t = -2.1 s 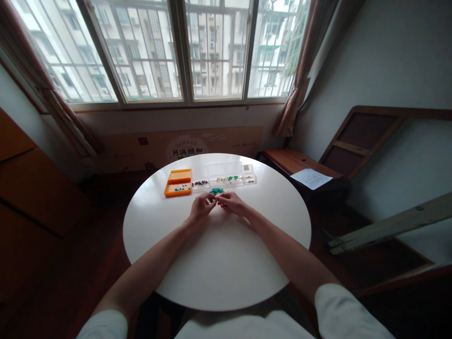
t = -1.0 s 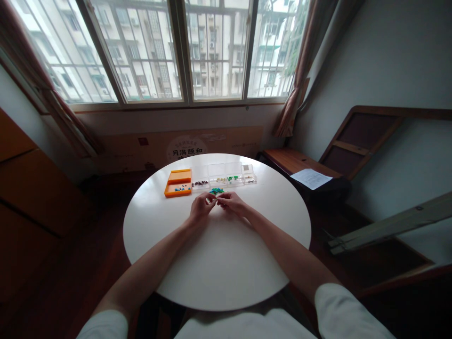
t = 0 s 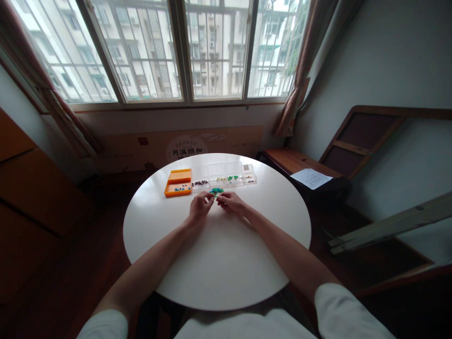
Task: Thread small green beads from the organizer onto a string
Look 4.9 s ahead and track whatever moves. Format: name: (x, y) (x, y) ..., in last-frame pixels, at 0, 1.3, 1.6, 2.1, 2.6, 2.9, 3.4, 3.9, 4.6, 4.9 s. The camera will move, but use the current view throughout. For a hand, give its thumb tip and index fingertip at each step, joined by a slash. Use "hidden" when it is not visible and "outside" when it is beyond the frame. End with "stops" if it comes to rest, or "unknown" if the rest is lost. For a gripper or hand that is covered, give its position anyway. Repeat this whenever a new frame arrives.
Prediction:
right hand: (216, 197)/(217, 201) (217, 198)/(218, 198) (217, 198)/(218, 198) (217, 199)/(218, 198) (217, 198)/(218, 198) (230, 185)/(232, 184) (236, 175)/(240, 173) (232, 190)/(230, 188) (222, 199)/(222, 189) (222, 199)/(222, 187)

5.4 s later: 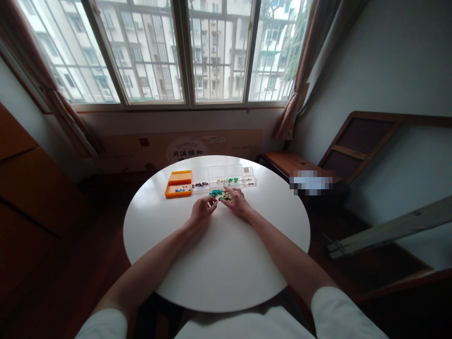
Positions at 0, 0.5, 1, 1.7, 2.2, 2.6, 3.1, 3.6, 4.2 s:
right hand: (222, 200)/(223, 187) (238, 193)/(232, 186) stops

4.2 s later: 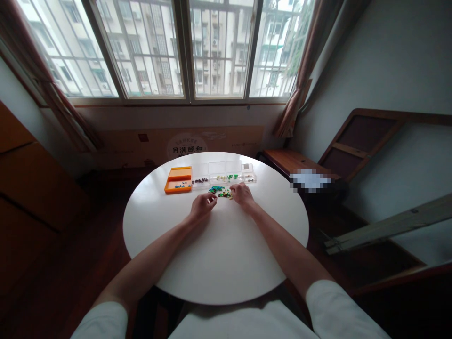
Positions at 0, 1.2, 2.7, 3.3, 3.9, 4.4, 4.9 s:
right hand: (233, 189)/(229, 189) (234, 189)/(230, 184) (220, 196)/(217, 196) stops

